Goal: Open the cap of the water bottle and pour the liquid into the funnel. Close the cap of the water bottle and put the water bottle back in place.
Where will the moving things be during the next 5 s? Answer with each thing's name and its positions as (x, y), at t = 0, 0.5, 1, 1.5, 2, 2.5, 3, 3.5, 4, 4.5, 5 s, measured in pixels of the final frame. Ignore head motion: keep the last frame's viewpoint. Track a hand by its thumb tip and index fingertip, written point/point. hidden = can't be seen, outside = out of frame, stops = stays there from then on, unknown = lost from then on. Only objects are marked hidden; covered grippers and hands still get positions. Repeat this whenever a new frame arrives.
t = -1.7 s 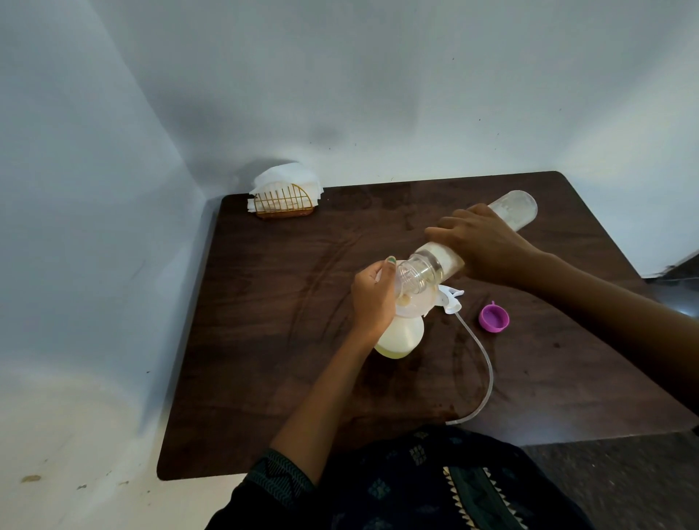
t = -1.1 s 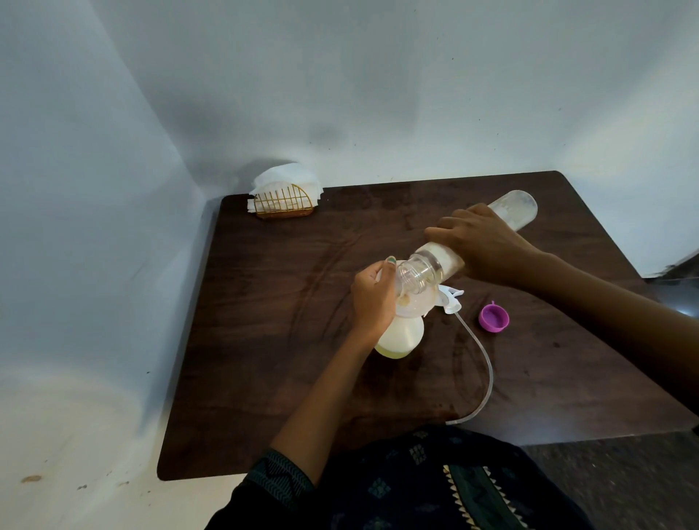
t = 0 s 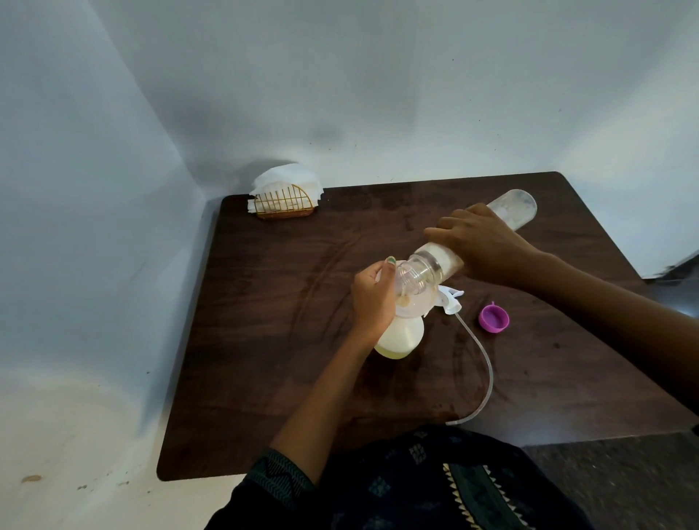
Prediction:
clear water bottle: (465, 243) (466, 247) (466, 258) (454, 196) (424, 175) (392, 185) (377, 144) (361, 93) (367, 91) (378, 101) (377, 96)
purple bottle cap: (494, 318) (494, 318) (494, 318) (494, 318) (494, 318) (490, 293) outside outside outside outside outside
left hand: (391, 260)/(399, 282) (392, 259)/(402, 282) (386, 256)/(399, 252) (496, 186)/(471, 148) (451, 160)/(430, 132) (415, 166)/(392, 149) (402, 106)/(374, 86) outside (404, 2)/outside (419, 20)/outside (409, 22)/(394, 4)
right hand: (450, 266)/(427, 237) (442, 272)/(433, 242) (432, 272)/(439, 238) (430, 191)/(433, 171) (470, 278)/(470, 249) (484, 299)/(488, 287) (410, 18)/outside outside outside outside outside

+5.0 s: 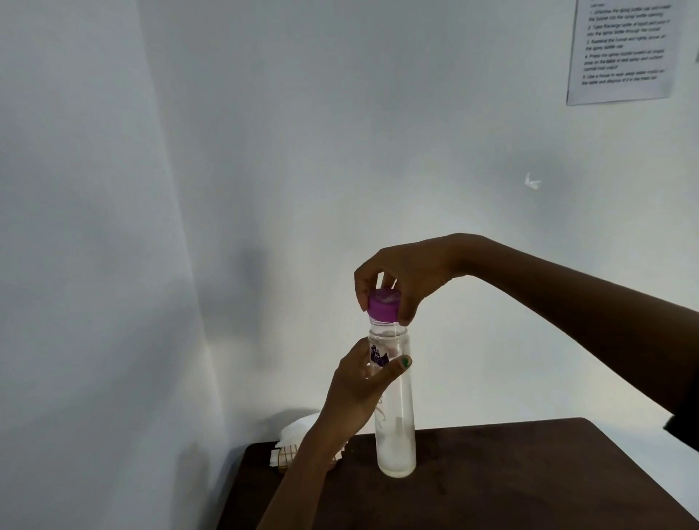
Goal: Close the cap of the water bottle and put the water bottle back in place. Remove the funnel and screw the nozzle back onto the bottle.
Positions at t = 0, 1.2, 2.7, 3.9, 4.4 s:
clear water bottle: (392, 397) (388, 400) (391, 423) (386, 404) (386, 404)
purple bottle cap: (386, 305) (387, 326) (387, 370) stops
left hand: (409, 354)/(398, 344) (407, 365)/(392, 341) (409, 398)/(391, 383) (400, 441)/(373, 423) outside
right hand: (404, 323)/(368, 308) (374, 298)/(402, 314) (388, 381)/(375, 359) (388, 375)/(383, 359) (435, 512)/(426, 499)

